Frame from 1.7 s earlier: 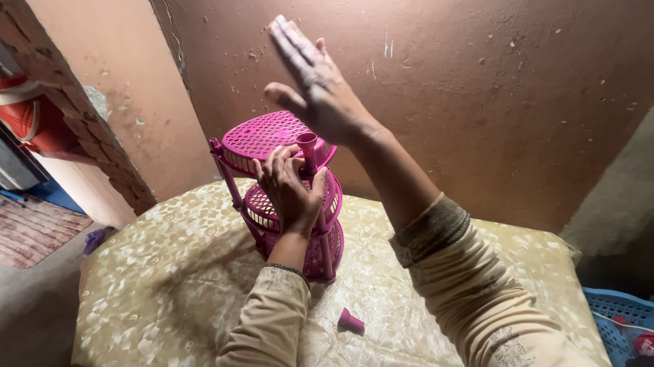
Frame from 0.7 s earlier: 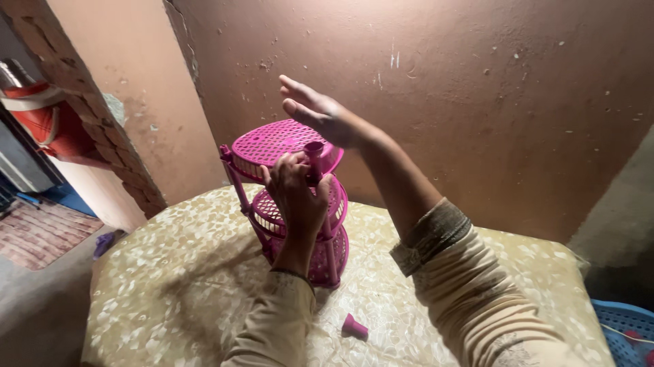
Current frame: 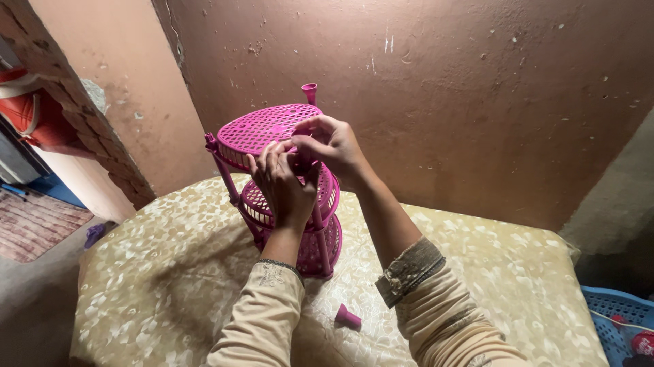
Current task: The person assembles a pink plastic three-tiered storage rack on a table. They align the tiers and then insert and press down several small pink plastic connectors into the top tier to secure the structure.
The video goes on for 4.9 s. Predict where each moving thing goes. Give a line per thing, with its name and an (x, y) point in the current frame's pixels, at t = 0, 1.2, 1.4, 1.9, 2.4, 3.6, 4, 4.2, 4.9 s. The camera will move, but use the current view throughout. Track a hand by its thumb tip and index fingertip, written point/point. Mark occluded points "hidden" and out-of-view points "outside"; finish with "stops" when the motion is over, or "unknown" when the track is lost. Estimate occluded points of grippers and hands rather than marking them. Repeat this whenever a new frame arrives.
right hand: (300, 138)/(297, 128) (297, 138)/(300, 126) (298, 140)/(287, 114) (290, 139)/(301, 123) (296, 140)/(302, 126) (293, 136)/(295, 119) (301, 138)/(292, 116) (298, 133)/(289, 117) (302, 134)/(288, 122)

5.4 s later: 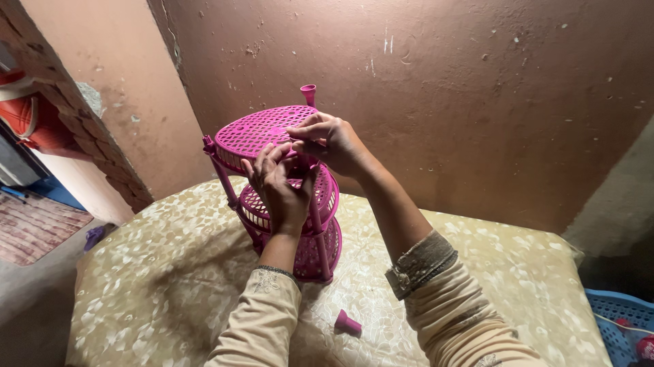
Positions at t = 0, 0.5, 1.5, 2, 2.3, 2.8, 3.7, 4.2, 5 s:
left hand: (318, 166)/(300, 156) (319, 166)/(298, 160) (320, 165)/(304, 162) (300, 163)/(303, 159) (299, 159)/(300, 163) (312, 143)/(305, 137) (304, 129)/(301, 126) (316, 137)/(300, 124) (302, 133)/(296, 128)
right hand: (294, 149)/(285, 134) (297, 144)/(284, 135) (293, 143)/(295, 131) (317, 168)/(318, 161) (306, 168)/(310, 160) stops

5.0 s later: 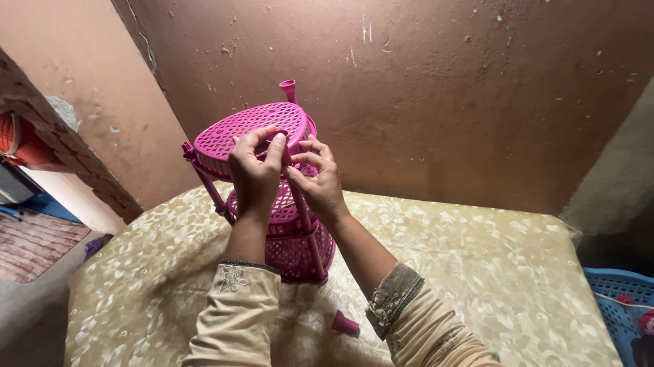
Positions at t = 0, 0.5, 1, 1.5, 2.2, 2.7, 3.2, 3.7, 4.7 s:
left hand: (279, 135)/(274, 129) (288, 137)/(277, 132) (290, 133)/(271, 135) (295, 134)/(261, 131) (293, 134)/(256, 124) (274, 131)/(260, 117) (276, 130)/(269, 137) (285, 133)/(281, 128) (283, 134)/(277, 129)

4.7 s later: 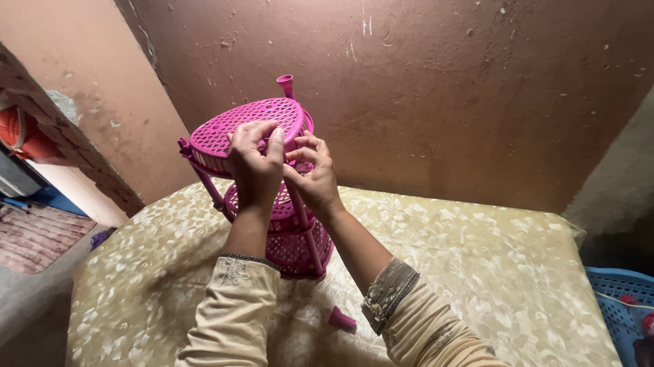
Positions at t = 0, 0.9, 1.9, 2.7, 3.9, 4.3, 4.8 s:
small pink flared plastic connector: (278, 142) (279, 146) (277, 147) (277, 143) hidden (277, 144) (270, 127)
left hand: (278, 131)/(272, 126) (263, 135)/(248, 112) (285, 170)/(267, 159) (289, 158)/(277, 159) (285, 163)/(268, 158) (285, 159)/(275, 159) (285, 165)/(278, 160)
right hand: (278, 169)/(284, 163) (279, 171)/(285, 166) (269, 143)/(261, 133) (273, 138)/(263, 116) (195, 146)/(199, 72) (265, 151)/(283, 133) (262, 126)/(257, 113)

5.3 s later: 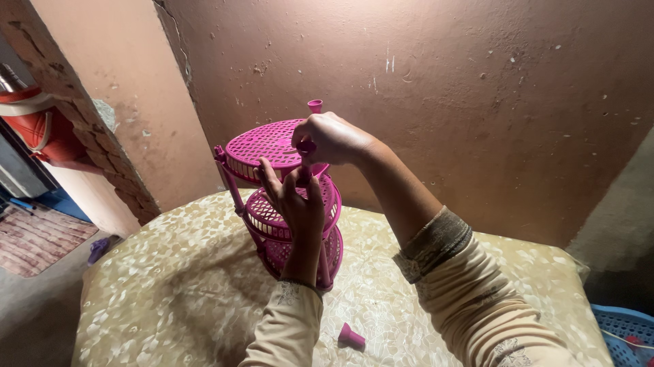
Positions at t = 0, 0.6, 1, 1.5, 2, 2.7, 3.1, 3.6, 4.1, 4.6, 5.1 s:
left hand: (310, 174)/(303, 170) (311, 174)/(303, 173) (309, 174)/(301, 169) (306, 173)/(301, 168) (309, 175)/(301, 168) (309, 176)/(300, 172) (308, 177)/(305, 175) (289, 173)/(282, 160) (309, 173)/(301, 172) stops
right hand: (306, 163)/(297, 147) (308, 164)/(304, 153) (297, 158)/(290, 135) (298, 161)/(293, 146) (306, 154)/(298, 144) (307, 156)/(302, 152) (299, 157)/(289, 143) (295, 159)/(297, 135) (299, 159)/(300, 144) (302, 157)/(298, 151) (303, 153)/(295, 141)

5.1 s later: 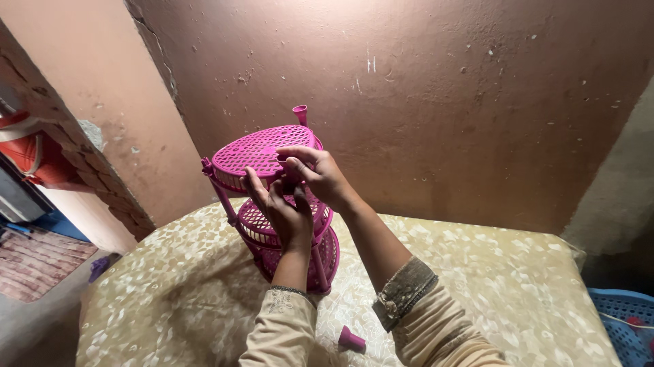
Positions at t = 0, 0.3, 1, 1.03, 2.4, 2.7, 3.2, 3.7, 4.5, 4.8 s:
left hand: (295, 183)/(285, 176) (293, 180)/(289, 178) (302, 178)/(289, 178) (302, 178)/(289, 179) (294, 175)/(289, 181) (297, 177)/(291, 183) (294, 177)/(290, 181) (286, 175)/(270, 170) (283, 177)/(282, 173) (298, 175)/(288, 178)
right hand: (287, 161)/(279, 149) (282, 165)/(283, 160) (287, 170)/(288, 141) (285, 169)/(288, 142) (285, 172)/(289, 141) (286, 165)/(289, 147) (284, 162)/(282, 139) (280, 164)/(285, 154) (276, 174)/(285, 152) (291, 166)/(284, 148)

